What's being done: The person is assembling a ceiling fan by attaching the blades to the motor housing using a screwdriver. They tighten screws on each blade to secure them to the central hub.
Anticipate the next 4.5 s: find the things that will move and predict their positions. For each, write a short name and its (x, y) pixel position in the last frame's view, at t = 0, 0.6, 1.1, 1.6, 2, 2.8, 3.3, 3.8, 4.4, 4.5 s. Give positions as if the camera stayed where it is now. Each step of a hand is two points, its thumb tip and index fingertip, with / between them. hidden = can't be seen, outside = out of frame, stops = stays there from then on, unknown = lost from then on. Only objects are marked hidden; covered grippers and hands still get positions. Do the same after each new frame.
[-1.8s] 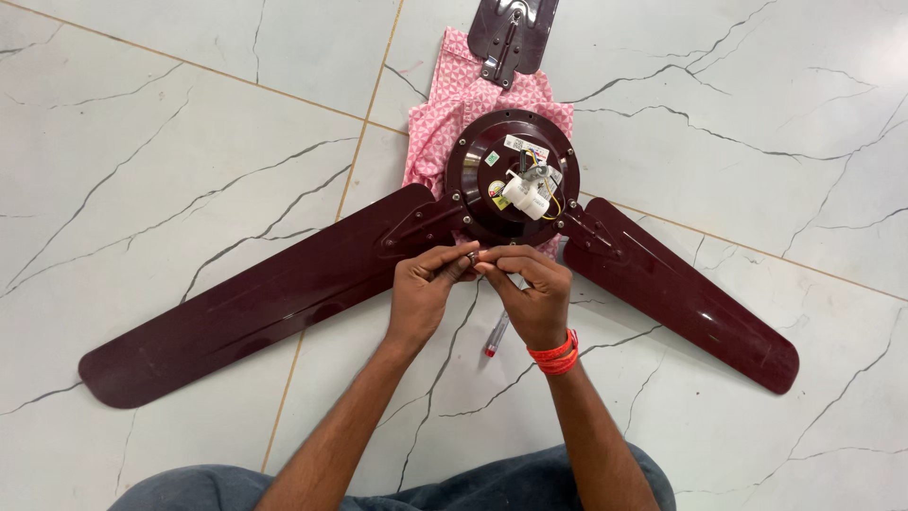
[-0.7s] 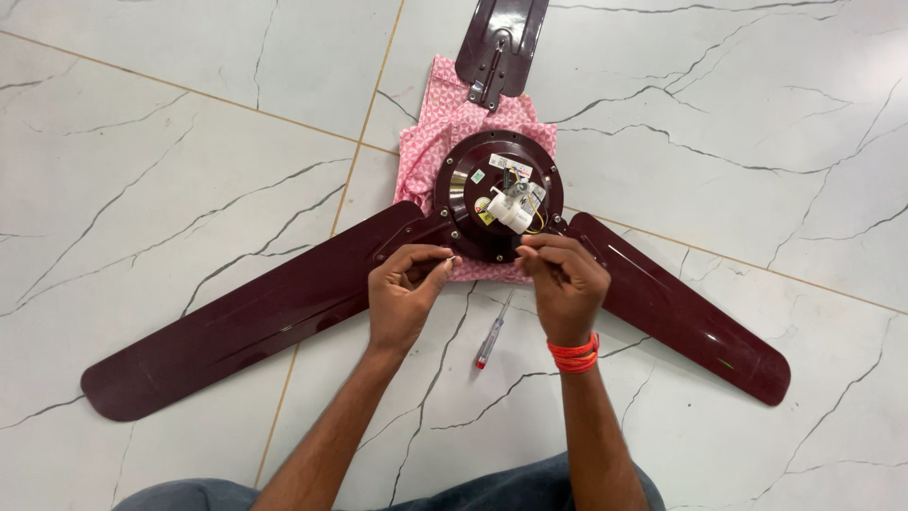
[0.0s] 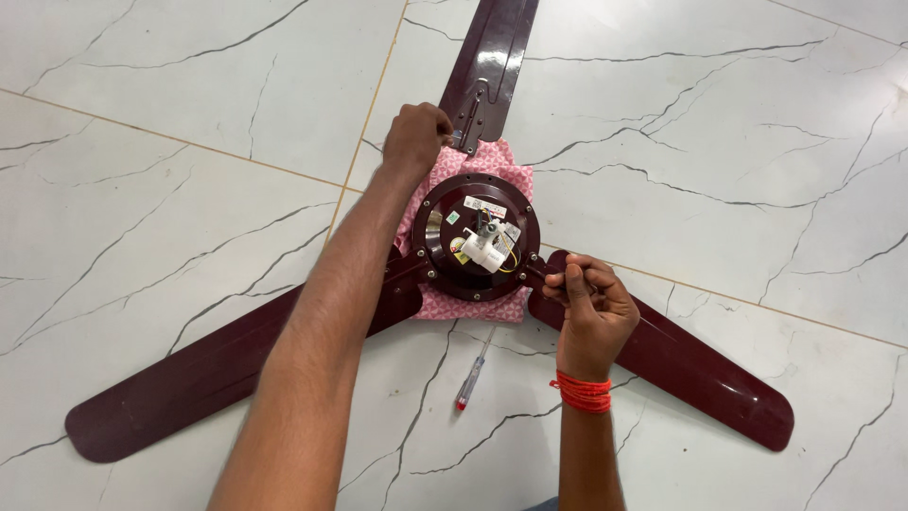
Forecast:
left hand: (445, 133)/(450, 131) (442, 128)/(449, 138) (443, 125)/(444, 132) (447, 134)/(442, 129) (460, 137)/(439, 119) (467, 166)/(446, 148) stops

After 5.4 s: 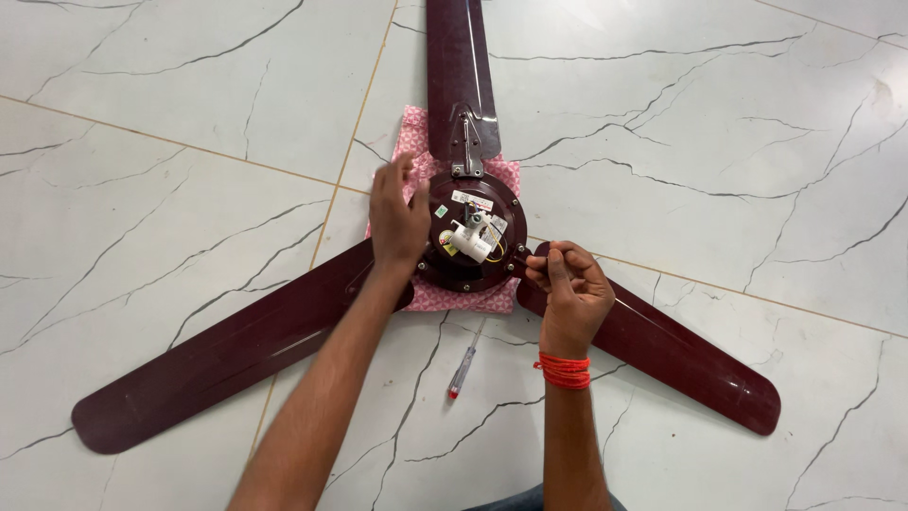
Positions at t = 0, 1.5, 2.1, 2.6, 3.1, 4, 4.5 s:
left hand: (425, 183)/(410, 156) (459, 321)/(453, 276) stops
right hand: (554, 250)/(554, 243) (484, 162)/(484, 163) (489, 164)/(490, 157) (481, 162)/(493, 160) (507, 94)/(524, 131) (524, 91)/(522, 128) (490, 170)/(485, 162)

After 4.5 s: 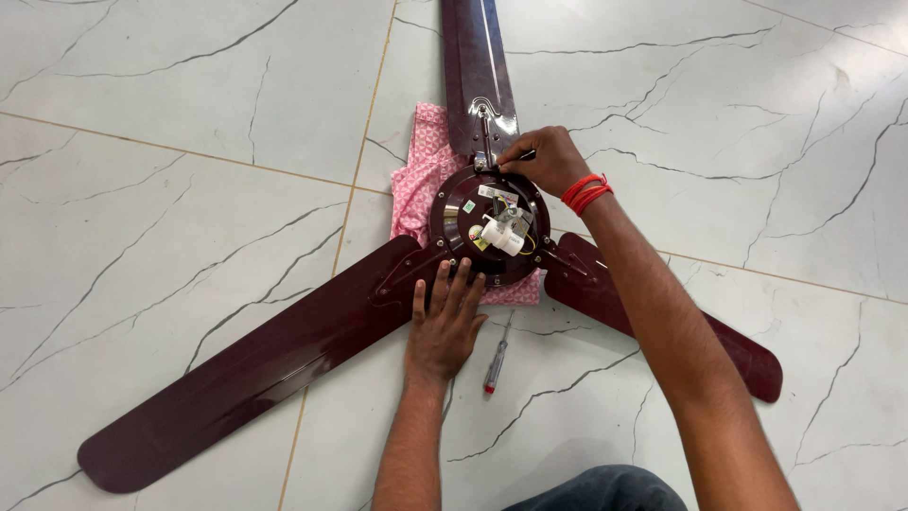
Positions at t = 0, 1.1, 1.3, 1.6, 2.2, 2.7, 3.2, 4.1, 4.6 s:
maroon fan blade with metal bracket: (478, 78) (478, 78) (478, 78) (478, 78) (478, 78) (478, 85) (481, 105) stops
clear screwdriver with red cap: (499, 358) (499, 358) (499, 358) (499, 358) (499, 358) hidden hidden (548, 352) (578, 271)
small metal screw: (498, 168) (479, 164) hidden hidden hidden hidden hidden hidden hidden
right hand: (504, 168)/(499, 160) (482, 167)/(484, 166) (476, 166)/(481, 169) (479, 169)/(480, 168) (481, 168)/(478, 165) (506, 115)/(529, 104) (543, 112)/(553, 111) (523, 335)/(525, 322) (579, 264)/(584, 255)

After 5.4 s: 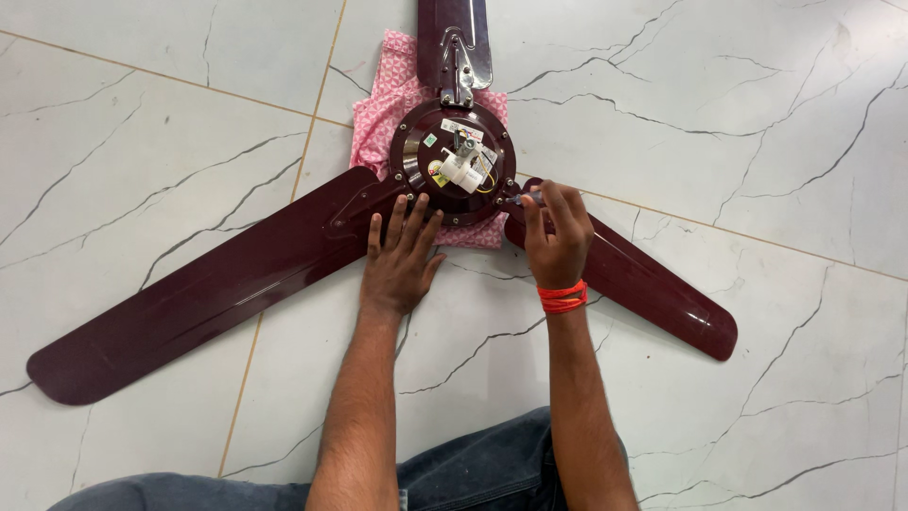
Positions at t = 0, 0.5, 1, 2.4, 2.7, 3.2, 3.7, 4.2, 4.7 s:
clear screwdriver with red cap: (529, 199) (520, 193) (530, 189) (680, 110) (692, 101) (653, 74) (513, 55) (500, 56) (503, 65)
right hand: (524, 195)/(535, 180) (503, 194)/(528, 179) (527, 196)/(556, 158) (659, 150)/(670, 139) (681, 143)/(699, 124) (655, 81)/(662, 75) (518, 38)/(521, 29) (501, 42)/(500, 32) (490, 75)/(510, 60)

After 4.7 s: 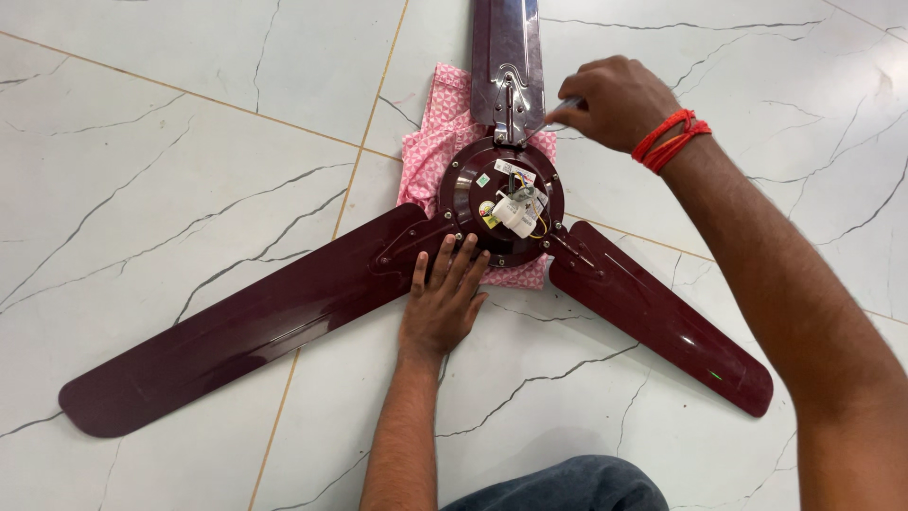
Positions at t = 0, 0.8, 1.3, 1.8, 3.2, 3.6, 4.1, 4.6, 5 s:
clear screwdriver with red cap: (559, 111) (536, 127) (537, 126) hidden hidden (539, 139) (540, 128) (541, 117) (543, 108)
right hand: (548, 121)/(567, 107) (540, 122)/(577, 122) (538, 129)/(576, 129) (538, 135)/(570, 133) (555, 132)/(562, 137) (531, 136)/(548, 151) (549, 128)/(558, 130) (543, 133)/(554, 131) (528, 130)/(529, 116)

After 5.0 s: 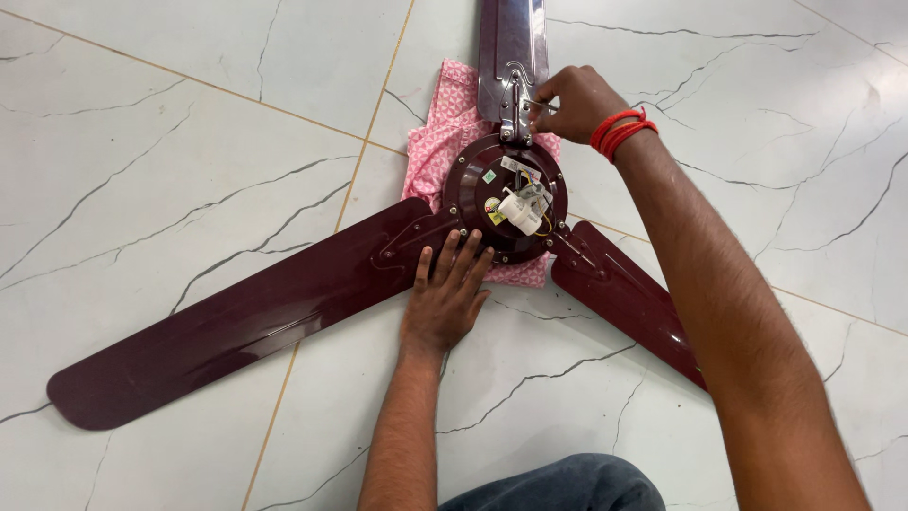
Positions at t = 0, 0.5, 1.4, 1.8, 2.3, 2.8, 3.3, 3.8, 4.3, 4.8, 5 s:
clear screwdriver with red cap: (546, 106) (544, 122) (562, 131) (534, 112) (528, 122) (523, 122) (521, 120) (520, 120) (517, 119) (526, 128) (526, 127)
right hand: (532, 128)/(532, 114) (528, 140)/(533, 133) (537, 143)/(539, 134) (544, 133)/(540, 131) (539, 111)/(533, 119) (524, 114)/(526, 119) (524, 103)/(538, 125) (525, 105)/(533, 124) (532, 109)/(516, 111) (539, 129)/(556, 125) (526, 134)/(550, 143)

